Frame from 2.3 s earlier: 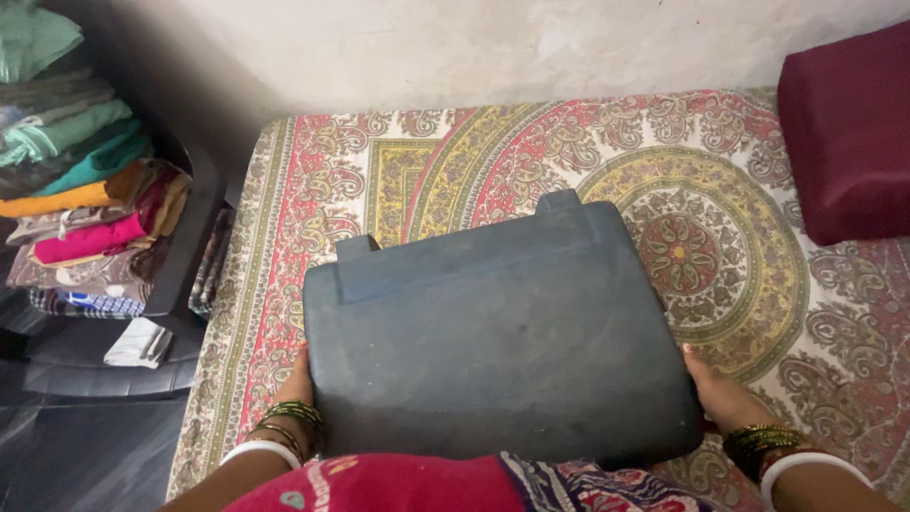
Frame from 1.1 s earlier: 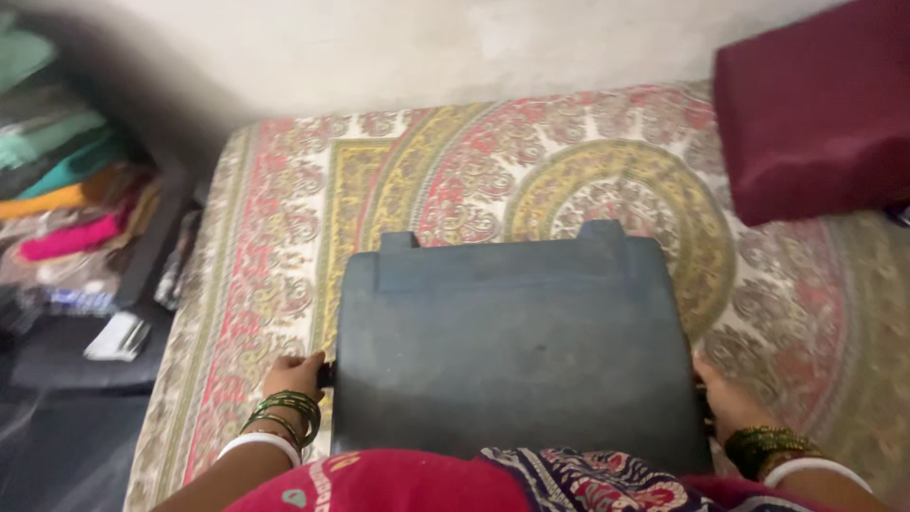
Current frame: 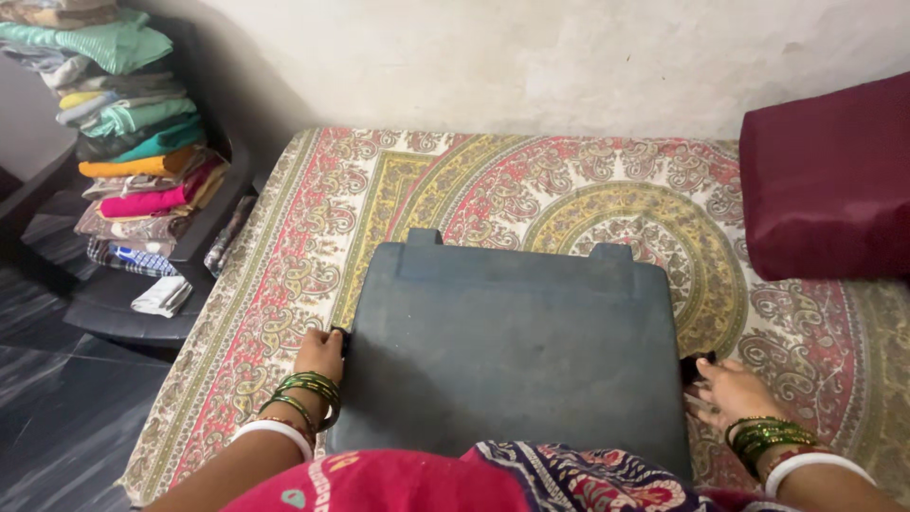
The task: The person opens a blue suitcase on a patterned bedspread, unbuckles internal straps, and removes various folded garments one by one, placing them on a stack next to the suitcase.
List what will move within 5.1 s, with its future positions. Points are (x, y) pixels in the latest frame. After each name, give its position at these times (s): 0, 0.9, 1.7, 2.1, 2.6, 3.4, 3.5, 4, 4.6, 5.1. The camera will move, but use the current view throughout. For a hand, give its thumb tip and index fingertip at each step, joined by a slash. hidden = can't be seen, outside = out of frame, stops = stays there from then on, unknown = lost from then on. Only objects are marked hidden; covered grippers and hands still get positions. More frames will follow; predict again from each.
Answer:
blue hard-shell suitcase: (509, 358) (527, 363) (535, 344) (541, 283) (534, 257) (540, 259) (538, 260) (549, 250) (539, 255) (541, 257)
left hand: (337, 329)/(329, 340) (380, 397)/(346, 357) (341, 327)/(335, 355) (408, 267)/(325, 225) (437, 261)/(355, 187) (455, 264)/(366, 181) (454, 263)/(372, 182) (416, 262)/(380, 177) (404, 260)/(354, 180) (401, 257)/(356, 182)
right hand: (700, 362)/(704, 362) (696, 426)/(679, 439) (756, 407)/(744, 419) (705, 293)/(762, 260) (672, 268)/(763, 232) (684, 268)/(754, 221) (683, 268)/(742, 225) (688, 261)/(733, 227) (677, 265)/(737, 224) (681, 268)/(745, 220)

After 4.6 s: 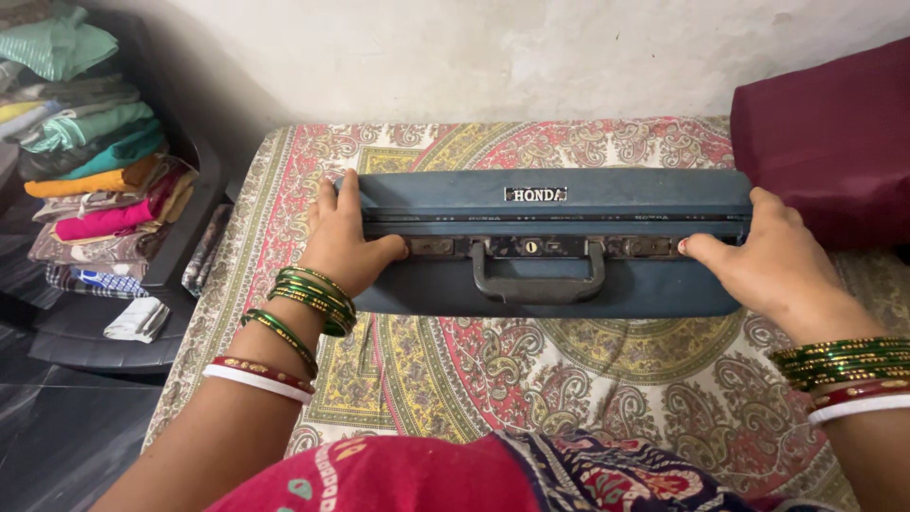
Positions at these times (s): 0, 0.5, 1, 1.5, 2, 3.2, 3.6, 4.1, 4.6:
blue hard-shell suitcase: (540, 242) (543, 243) (543, 308) (523, 345) (520, 354) (527, 343) (557, 269) (539, 220) (515, 242)
left hand: (402, 253)/(344, 171) (398, 250)/(346, 173) (327, 262)/(336, 301) (330, 389)/(339, 399) (334, 376)/(316, 413) (321, 371)/(322, 412) (284, 226)/(309, 250) (357, 155)/(373, 166) (454, 373)/(444, 349)
right hand: (687, 244)/(744, 200) (690, 247)/(752, 194) (759, 292)/(734, 302) (708, 421)/(696, 409) (703, 392)/(682, 401) (736, 337)/(730, 337) (845, 237)/(803, 229) (732, 286)/(721, 290) (647, 389)/(645, 381)

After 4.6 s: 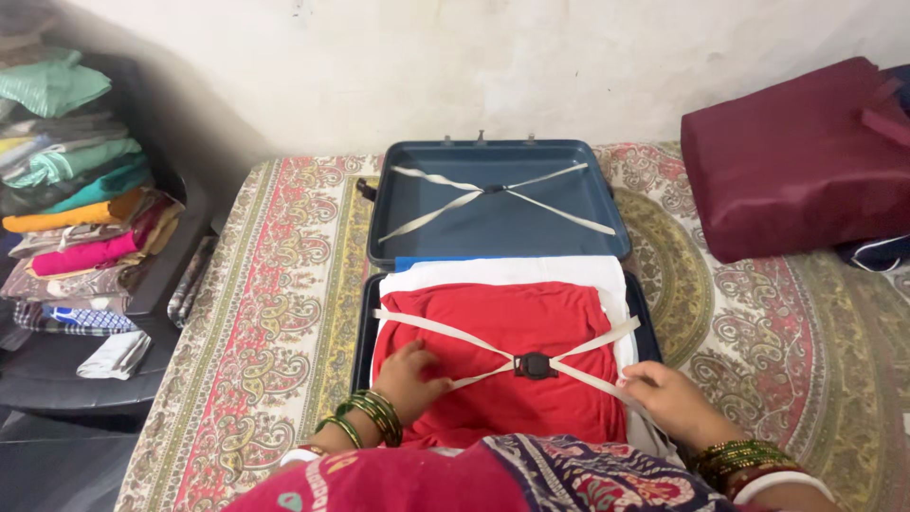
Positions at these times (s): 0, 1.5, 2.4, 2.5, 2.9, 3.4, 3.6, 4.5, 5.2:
red folded garment: (498, 361) (498, 361) (488, 375) (483, 373) (491, 362) (488, 373) (480, 356) (507, 364) (509, 364)
left hand: (447, 380)/(436, 359) (439, 379)/(457, 377) (392, 376)/(376, 377) (388, 365)/(376, 371) (390, 348)/(385, 325) (381, 424)/(377, 412) (335, 371)/(339, 353) (383, 432)/(376, 399) (389, 298)/(396, 298)
right hand: (627, 383)/(624, 377) (555, 406)/(549, 376) (548, 462)/(548, 425) (551, 460)/(554, 428) (570, 441)/(591, 424) (590, 407)/(599, 401) (611, 369)/(602, 360) (628, 421)/(630, 411) (570, 315)/(573, 284)

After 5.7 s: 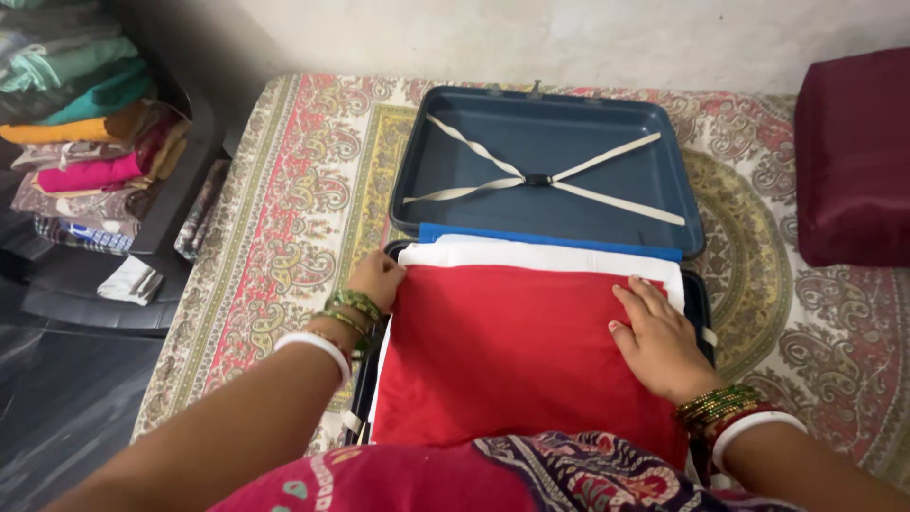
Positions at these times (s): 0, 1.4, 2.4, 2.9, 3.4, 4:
red folded garment: (529, 356) (619, 353) (569, 329) (275, 300) (258, 342) (258, 342)
left hand: (404, 270)/(398, 277) (576, 407)/(568, 334) (530, 324)/(531, 279) (225, 289)/(234, 238) (213, 430)/(219, 370) (335, 370)/(338, 341)
right hand: (615, 324)/(620, 285) (690, 378)/(677, 308) (639, 352)/(655, 319) (466, 388)/(490, 353) (469, 419)/(496, 386) (571, 412)/(587, 392)

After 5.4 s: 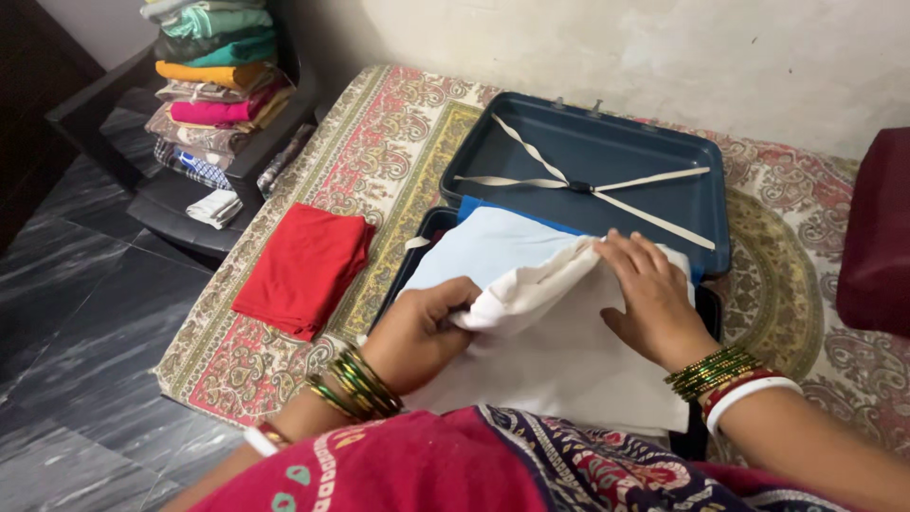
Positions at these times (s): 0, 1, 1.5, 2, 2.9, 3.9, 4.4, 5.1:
white folded garment: (555, 327) (538, 166) (518, 307) (524, 293) (607, 348) (305, 221) (307, 270) (298, 264)
left hand: (469, 332)/(484, 313) (406, 90)/(406, 71) (380, 283)/(392, 278) (499, 288)/(509, 249) (574, 337)/(558, 335) (268, 214)/(282, 212) (251, 281)/(245, 262) (361, 292)/(363, 275)
right hand: (607, 318)/(594, 242) (684, 217)/(697, 181) (568, 431)/(563, 377) (552, 328)/(549, 327) (643, 380)/(667, 378) (493, 339)/(529, 328) (451, 349)/(479, 341) (520, 389)/(542, 381)

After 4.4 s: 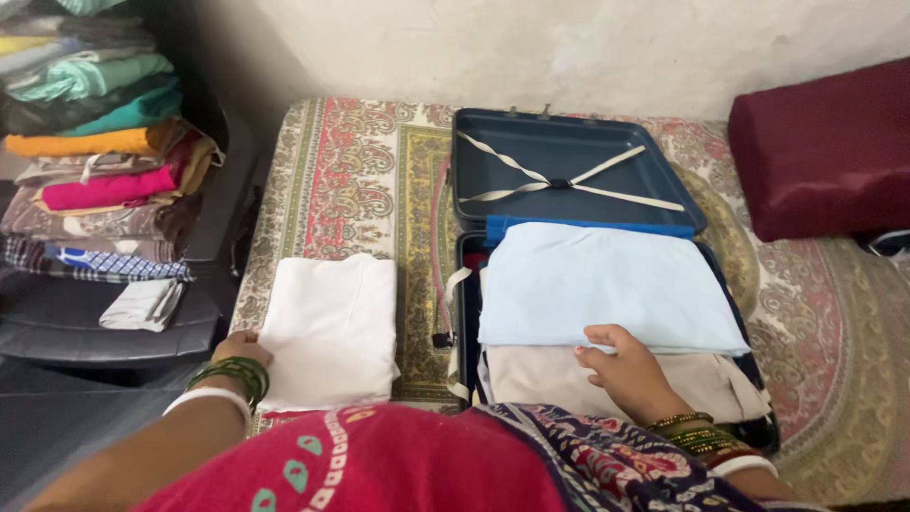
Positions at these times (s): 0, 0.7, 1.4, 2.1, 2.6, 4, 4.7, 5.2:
light blue folded garment: (604, 287) (604, 287) (629, 288) (667, 221) (720, 126) (693, 308) (666, 314) (671, 293)
left hand: (272, 365)/(251, 347) (429, 332)/(415, 315) (652, 316)/(623, 291) (666, 203)/(647, 180) (712, 76)/(704, 1) (670, 349)/(662, 287) (605, 277)/(562, 258) (641, 279)/(631, 279)
right hand: (579, 349)/(586, 335) (617, 368)/(623, 355) (713, 303)/(706, 302) (690, 298)/(686, 245) (791, 221)/(805, 180) (713, 328)/(706, 294) (710, 343)/(710, 310) (690, 290)/(702, 275)

